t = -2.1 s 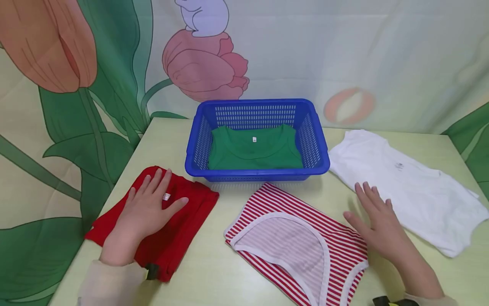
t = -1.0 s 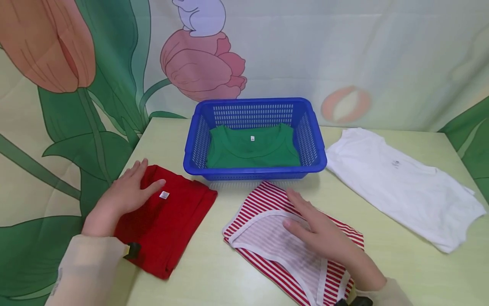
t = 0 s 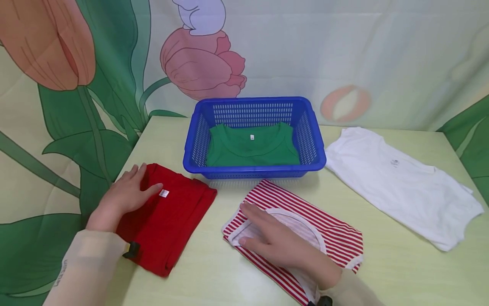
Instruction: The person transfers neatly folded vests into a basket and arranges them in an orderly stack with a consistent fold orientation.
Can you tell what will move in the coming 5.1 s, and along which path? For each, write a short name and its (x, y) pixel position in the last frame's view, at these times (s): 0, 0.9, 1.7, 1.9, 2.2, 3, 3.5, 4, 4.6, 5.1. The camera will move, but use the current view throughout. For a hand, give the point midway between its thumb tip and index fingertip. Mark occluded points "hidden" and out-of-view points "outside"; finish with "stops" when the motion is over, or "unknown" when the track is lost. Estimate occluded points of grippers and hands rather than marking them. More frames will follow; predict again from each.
left hand: (158, 174) (161, 178) (163, 181) (160, 183) (156, 187) (143, 194) (138, 194) (135, 199) stops
right hand: (237, 215) (196, 233) (190, 242) (192, 237) (196, 230) (200, 198) (200, 197) (193, 202) (185, 205) (183, 204)

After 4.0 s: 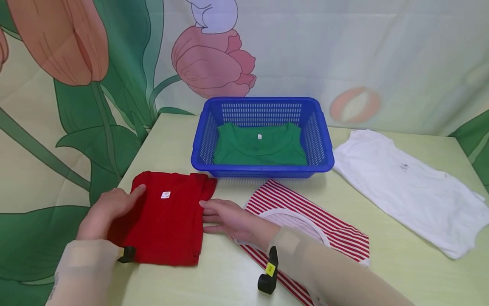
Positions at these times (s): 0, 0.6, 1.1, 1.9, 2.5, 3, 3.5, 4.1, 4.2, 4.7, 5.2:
folded red vest: (159, 218) (157, 218) (157, 218) (155, 216) (148, 209) (145, 193) (173, 171) (208, 161) (213, 160) (237, 152) (254, 142)
left hand: (143, 194) (143, 192) (144, 196) (143, 187) (136, 174) (134, 156) (154, 137) (189, 128) (192, 128) (210, 126) (221, 120)
right hand: (199, 199) (191, 202) (190, 201) (189, 201) (186, 195) (189, 181) (216, 162) (246, 150) (250, 149) (269, 139) (281, 129)

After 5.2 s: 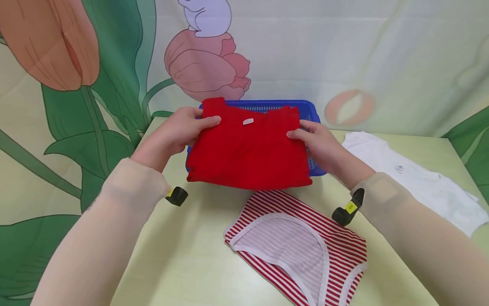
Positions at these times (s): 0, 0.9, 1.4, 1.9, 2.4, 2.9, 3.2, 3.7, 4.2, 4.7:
folded red vest: (249, 146) (253, 134) (255, 140) (254, 144) stops
left hand: (216, 124) (221, 114) (224, 123) (223, 130) (222, 138) (218, 141) (224, 141) (225, 158) (226, 157) (232, 140)
right hand: (277, 132) (276, 122) (275, 130) (274, 134) (274, 139) (281, 138) (270, 139) (271, 154) (270, 151) (268, 142)

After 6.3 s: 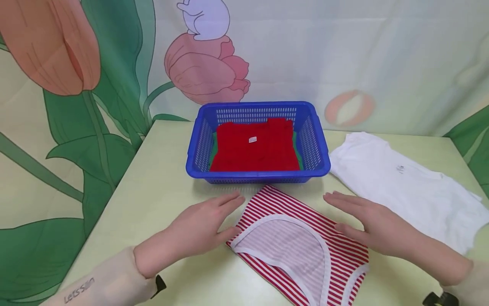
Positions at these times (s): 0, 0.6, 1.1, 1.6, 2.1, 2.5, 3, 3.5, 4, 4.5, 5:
left hand: (237, 207) (242, 222) (246, 226) (245, 224) (246, 219) (269, 245) (286, 266) (281, 265) (276, 259) (296, 282) (293, 295)
right hand: (317, 206) (317, 230) (318, 235) (319, 242) (317, 248) (300, 220) (272, 212) (278, 213) (291, 214) (292, 204) (294, 205)

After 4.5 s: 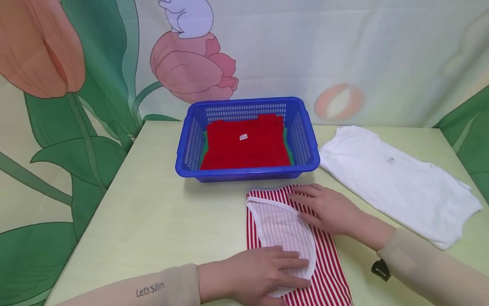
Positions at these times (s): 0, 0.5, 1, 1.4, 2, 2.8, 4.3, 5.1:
red and white striped vest: (296, 244) (295, 244) (294, 243) (292, 243) (290, 243) (290, 240) (290, 231) (290, 232)
left hand: (287, 278) (284, 291) (269, 279) (262, 272) (250, 254) (254, 264) (222, 211) (226, 216)
right hand: (283, 200) (286, 201) (293, 202) (298, 204) (307, 209) (300, 205) (339, 199) (332, 203)

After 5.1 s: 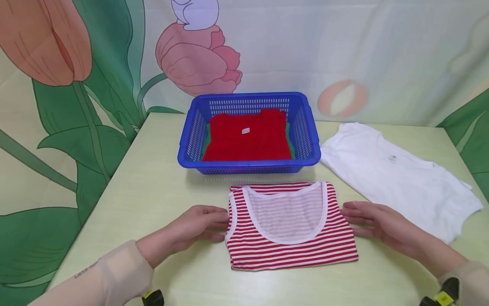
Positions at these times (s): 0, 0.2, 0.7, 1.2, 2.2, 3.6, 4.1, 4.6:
red and white striped vest: (289, 226) (289, 229) (288, 236) (288, 232) (285, 235) (274, 186) (265, 161) (259, 150)
left hand: (226, 209) (228, 212) (233, 217) (240, 212) (243, 212) (219, 168) (212, 146) (212, 137)
right hand: (332, 199) (330, 201) (322, 204) (314, 203) (305, 207) (317, 163) (306, 141) (296, 132)

